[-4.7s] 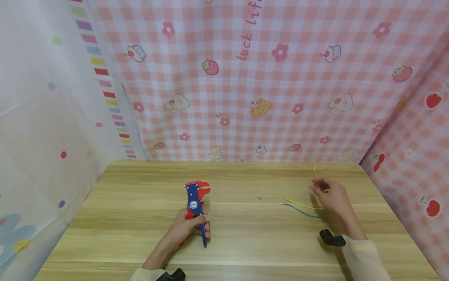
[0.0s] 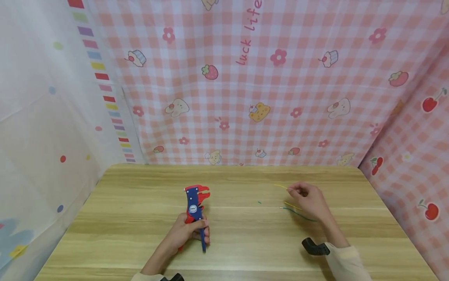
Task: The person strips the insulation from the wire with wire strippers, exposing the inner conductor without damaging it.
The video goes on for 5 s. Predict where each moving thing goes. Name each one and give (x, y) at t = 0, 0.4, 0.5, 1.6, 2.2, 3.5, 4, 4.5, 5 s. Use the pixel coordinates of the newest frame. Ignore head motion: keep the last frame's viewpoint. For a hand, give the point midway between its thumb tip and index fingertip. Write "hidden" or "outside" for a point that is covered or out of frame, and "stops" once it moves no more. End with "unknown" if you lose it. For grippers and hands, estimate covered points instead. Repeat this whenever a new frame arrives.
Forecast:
red and blue wire stripper: (194, 211) (194, 211) (194, 210) (198, 211) (202, 214) (213, 220) (216, 221) stops
yellow wire: (288, 189) (284, 189) (282, 189) (271, 192) (264, 196) (255, 200) (252, 202) (250, 204) (249, 205)
left hand: (208, 218) (209, 218) (209, 218) (212, 218) (216, 221) (227, 229) (231, 231) stops
right hand: (285, 188) (281, 188) (280, 188) (269, 192) (262, 196) (253, 200) (250, 202) (249, 203) (247, 204)

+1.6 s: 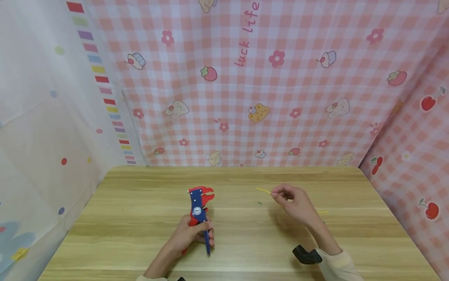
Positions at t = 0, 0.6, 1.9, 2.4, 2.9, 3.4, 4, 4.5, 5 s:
red and blue wire stripper: (198, 212) (202, 215) (214, 221) (216, 222) stops
yellow wire: (272, 193) (264, 197) (255, 201) (252, 203) (250, 204) stops
left hand: (212, 219) (217, 222) (228, 229) (231, 231) (232, 233) (233, 233) (231, 233) (230, 233) (228, 235)
right hand: (269, 192) (262, 197) (253, 200) (250, 202) (249, 203) stops

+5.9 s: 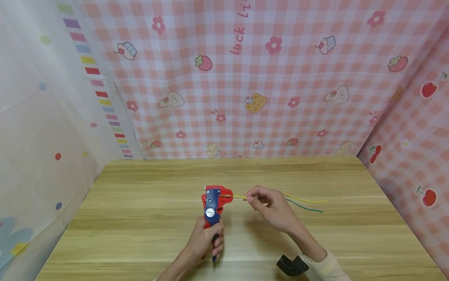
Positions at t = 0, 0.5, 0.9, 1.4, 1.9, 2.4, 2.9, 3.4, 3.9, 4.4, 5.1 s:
red and blue wire stripper: (210, 214) (210, 214) (213, 215) (210, 212) (207, 210) (205, 209) (203, 207) (197, 207) (188, 208) (182, 208) (175, 210)
yellow wire: (246, 198) (250, 195) (253, 192) (257, 189) (262, 186) (269, 184) (280, 182) (287, 180) (294, 178) (299, 179) (297, 188)
left hand: (222, 226) (223, 223) (227, 222) (225, 218) (222, 215) (219, 212) (217, 211) (211, 212) (204, 213) (195, 212) (182, 217)
right hand: (244, 196) (247, 194) (250, 192) (254, 189) (259, 186) (266, 184) (276, 181) (284, 179) (290, 177) (296, 177) (293, 185)

